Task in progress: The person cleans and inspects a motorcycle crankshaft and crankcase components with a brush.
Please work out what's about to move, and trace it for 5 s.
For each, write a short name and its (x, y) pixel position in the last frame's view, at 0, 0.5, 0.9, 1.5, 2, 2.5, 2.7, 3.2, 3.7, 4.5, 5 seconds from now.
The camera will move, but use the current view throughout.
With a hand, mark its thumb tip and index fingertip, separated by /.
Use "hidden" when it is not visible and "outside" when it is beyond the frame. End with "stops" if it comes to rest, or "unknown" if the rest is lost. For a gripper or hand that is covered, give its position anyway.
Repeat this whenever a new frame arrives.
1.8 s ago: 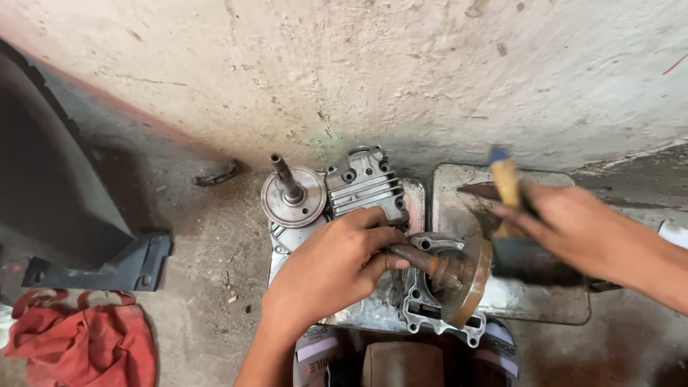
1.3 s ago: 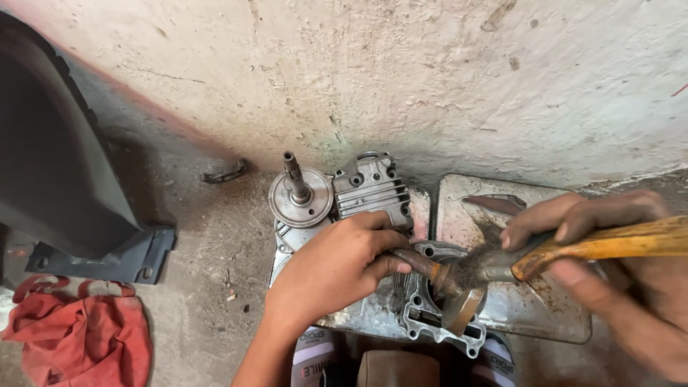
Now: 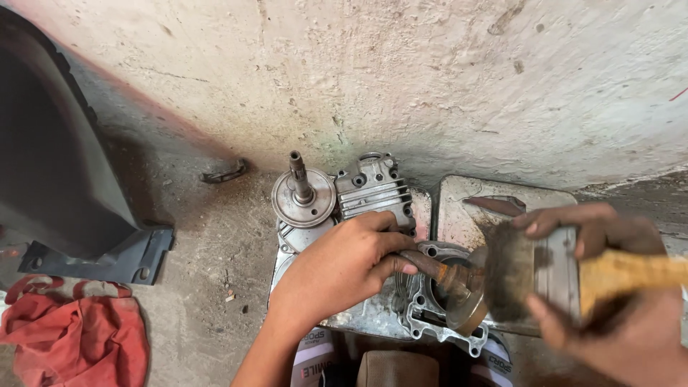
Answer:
paintbrush with yellow handle and blue tip: (591, 279) (579, 288) (573, 312) (589, 244) (561, 200) (582, 222) (553, 199) (522, 239) (489, 228) stops
right hand: (525, 307)/(579, 261) (517, 327)/(562, 281) (529, 325)/(557, 295) (537, 260)/(565, 223) (523, 217)/(529, 197) (535, 251)/(569, 217) (515, 219)/(525, 199) (515, 286)/(525, 234) (506, 276)/(506, 216) (493, 267)/(495, 204) (511, 222)/(505, 192)

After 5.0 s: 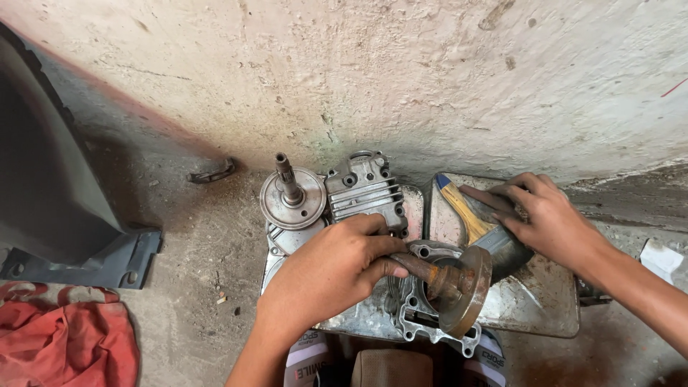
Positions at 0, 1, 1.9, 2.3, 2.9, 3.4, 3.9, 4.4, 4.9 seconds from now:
rusty crankshaft half with round web: (445, 281) (446, 280) (445, 281) (448, 284) (448, 286) (447, 285) (448, 287) (429, 289) (424, 291)
brown piece of sandpaper: (489, 199) (525, 232) (523, 325) (533, 319) (535, 323) (506, 314) (558, 351) outside outside
left hand: (402, 273)/(406, 254) (403, 274)/(405, 255) (402, 287)/(412, 252) (388, 299)/(422, 264) (375, 313)/(419, 278) (374, 307)/(418, 275) (376, 311)/(427, 284) (382, 312)/(417, 280) (355, 311)/(408, 274)
right hand: (504, 219)/(497, 189) (503, 247)/(502, 221) (499, 339)/(497, 305) (501, 332)/(501, 307) (523, 352)/(488, 296) (522, 373)/(483, 320) (519, 359)/(468, 315) (523, 381)/(471, 313) (500, 350)/(490, 313)

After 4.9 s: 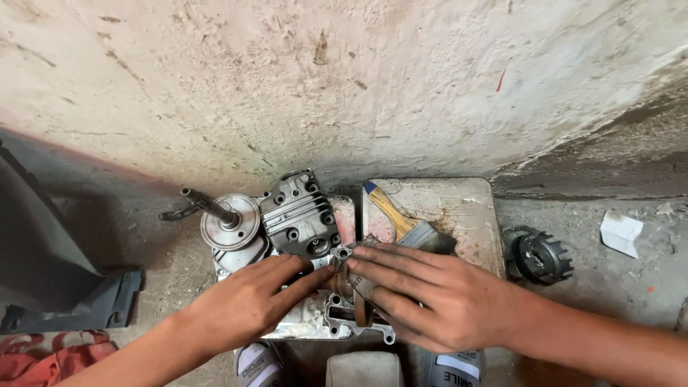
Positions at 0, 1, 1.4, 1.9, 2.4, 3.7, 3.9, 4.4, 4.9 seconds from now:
rusty crankshaft half with round web: (344, 279) (346, 278) (344, 275) (340, 274) (349, 276) (355, 277) stops
brown piece of sandpaper: (368, 282) (369, 253) hidden hidden hidden (374, 267) (372, 235) (360, 239) (367, 241)
right hand: (391, 319)/(374, 288) (402, 294)/(365, 291) (388, 304)/(362, 280) (386, 324)/(360, 307) (390, 307)/(361, 303) (419, 285)/(376, 288) (411, 258)/(369, 254) (396, 265)/(353, 258) (406, 251)/(360, 243)

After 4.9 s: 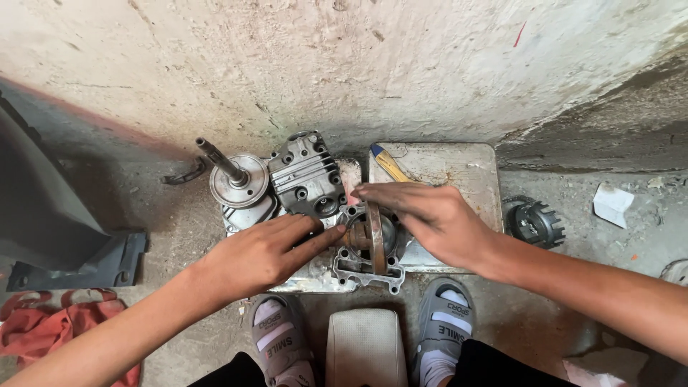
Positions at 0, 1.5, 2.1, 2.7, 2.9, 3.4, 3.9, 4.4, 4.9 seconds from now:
brown piece of sandpaper: (371, 200) (355, 219) (382, 203) (425, 212) (427, 211) (406, 207) (396, 213) (399, 221) (399, 228)
left hand: (297, 260)/(338, 226) (299, 260)/(338, 227) (311, 252)/(328, 222) (322, 252)/(335, 226) (331, 255)/(341, 228) (327, 256)/(333, 226) (331, 255)/(332, 232) (330, 259)/(330, 236) (331, 265)/(333, 233)
right hand: (409, 210)/(364, 201) (403, 226)/(359, 229) (404, 209)/(368, 199) (415, 218)/(387, 188) (418, 223)/(392, 186) (396, 218)/(372, 185) (394, 305)/(363, 186) (381, 278)/(371, 187) (387, 281)/(374, 195)

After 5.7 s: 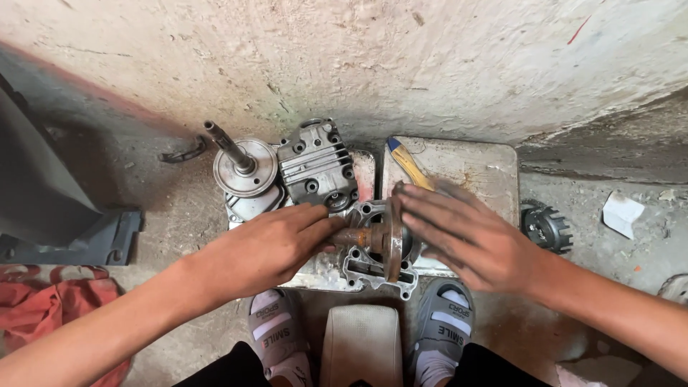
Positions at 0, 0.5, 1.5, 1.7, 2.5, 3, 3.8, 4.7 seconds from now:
rusty crankshaft half with round web: (376, 238) (372, 238) (372, 238) (378, 238) (372, 238) (374, 238) (361, 236) (376, 239)
brown piece of sandpaper: (402, 197) (391, 208) (387, 219) (390, 206) (386, 226) (390, 223) (380, 220) (419, 208)
left hand: (326, 251)/(340, 224) (335, 256)/(332, 227) (340, 260)/(324, 236) (339, 258)/(328, 232) (312, 256)/(354, 219) (307, 256)/(363, 225) stops
right hand: (422, 254)/(404, 214) (408, 253)/(392, 220) (407, 253)/(389, 229) (413, 242)/(392, 217) (420, 282)/(391, 245) (414, 277)/(390, 230) (378, 306)/(386, 241) (422, 227)/(398, 197)

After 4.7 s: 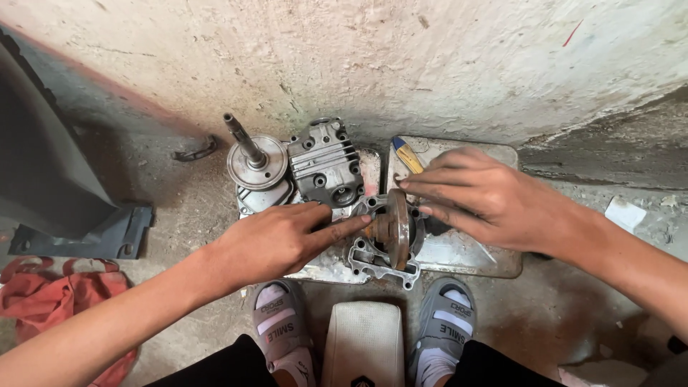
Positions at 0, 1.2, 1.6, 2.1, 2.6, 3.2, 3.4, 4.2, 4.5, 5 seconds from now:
brown piece of sandpaper: (424, 198) (405, 205) (415, 225) (418, 223) (419, 224) (435, 203) (437, 201) (418, 200) (427, 204) (406, 202)
right hand: (426, 216)/(404, 188) (459, 251)/(403, 196) (463, 285)/(419, 227) (413, 273)/(416, 220) (410, 266)/(414, 199) (440, 212)/(433, 186) (442, 203)/(436, 181) (422, 239)/(395, 233) (424, 252)/(399, 243) (427, 227)/(393, 225)

